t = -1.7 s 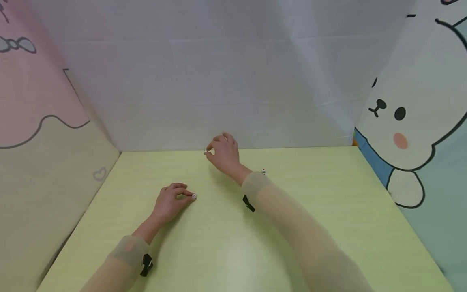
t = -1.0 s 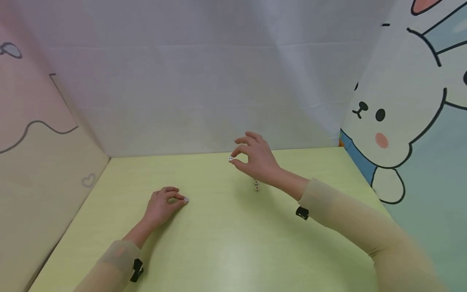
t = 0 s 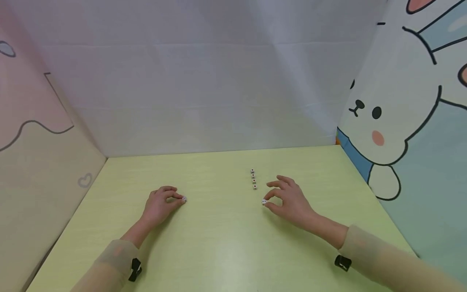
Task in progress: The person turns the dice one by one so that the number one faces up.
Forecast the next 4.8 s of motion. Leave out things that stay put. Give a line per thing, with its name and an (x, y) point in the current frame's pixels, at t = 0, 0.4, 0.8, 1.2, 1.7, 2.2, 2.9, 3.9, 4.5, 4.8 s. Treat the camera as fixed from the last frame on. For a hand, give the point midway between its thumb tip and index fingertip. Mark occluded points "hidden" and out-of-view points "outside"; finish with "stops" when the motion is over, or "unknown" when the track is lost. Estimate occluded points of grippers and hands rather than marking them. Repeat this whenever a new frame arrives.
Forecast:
small white die: (264, 201) (260, 211) (259, 213) (260, 214) (259, 214) (259, 214) (260, 214) (256, 200) (256, 212) (254, 215)
right hand: (265, 204) (261, 213) (260, 215) (262, 212) (261, 213) (260, 214) (260, 214) (255, 201) (256, 213) (255, 217)

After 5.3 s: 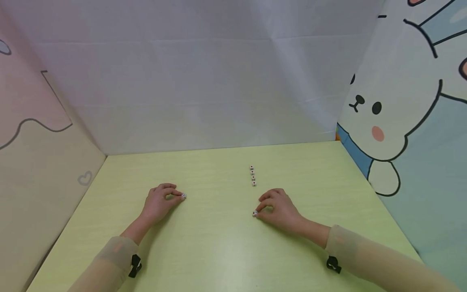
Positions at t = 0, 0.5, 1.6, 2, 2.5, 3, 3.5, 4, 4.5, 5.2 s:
small white die: (255, 213) (256, 214) (257, 214) (258, 212) (261, 195) (256, 190) stops
right hand: (255, 215) (257, 216) (258, 217) (257, 214) (261, 198) (256, 192) stops

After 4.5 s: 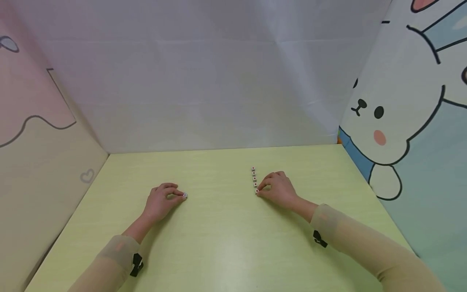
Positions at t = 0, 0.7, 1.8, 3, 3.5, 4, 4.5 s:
small white die: (185, 195) (185, 193) (224, 214) (225, 214) (224, 215) (225, 215) (229, 206)
left hand: (182, 198) (182, 195) (221, 216) (222, 216) (222, 217) (222, 217) (227, 209)

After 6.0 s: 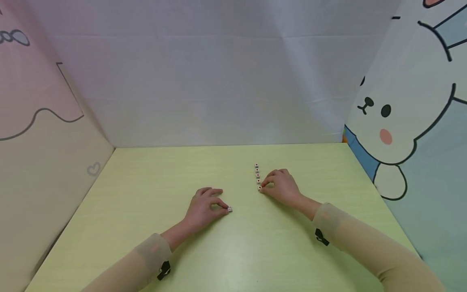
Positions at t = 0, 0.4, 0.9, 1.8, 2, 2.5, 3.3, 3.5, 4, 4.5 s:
small white die: (230, 209) (229, 210) (229, 209) (229, 206) (230, 201) (230, 188) (229, 204) stops
left hand: (226, 211) (225, 211) (225, 209) (227, 208) (227, 204) (229, 191) (227, 205) (225, 205) (224, 205) (222, 202)

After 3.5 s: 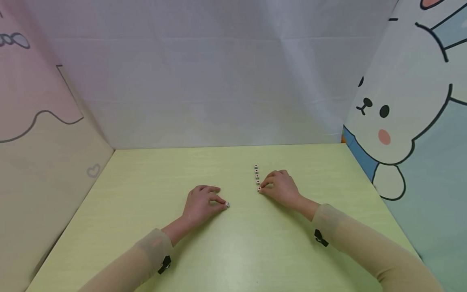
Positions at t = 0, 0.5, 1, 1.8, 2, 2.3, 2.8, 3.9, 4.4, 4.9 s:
small white die: (228, 204) (226, 204) (226, 204) (227, 205) (227, 205) (227, 202) (236, 192) (230, 206) stops
left hand: (224, 206) (224, 206) (222, 203) (225, 206) (225, 207) (225, 204) (234, 193) (227, 207) (225, 209) (221, 207)

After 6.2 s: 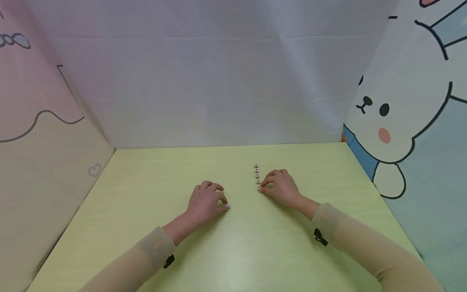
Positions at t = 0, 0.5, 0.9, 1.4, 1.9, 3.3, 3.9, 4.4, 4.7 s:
small white die: (228, 206) (229, 202) (230, 192) (230, 196) (228, 203) (225, 208) stops
left hand: (225, 208) (226, 204) (228, 194) (228, 198) (226, 205) (222, 209) stops

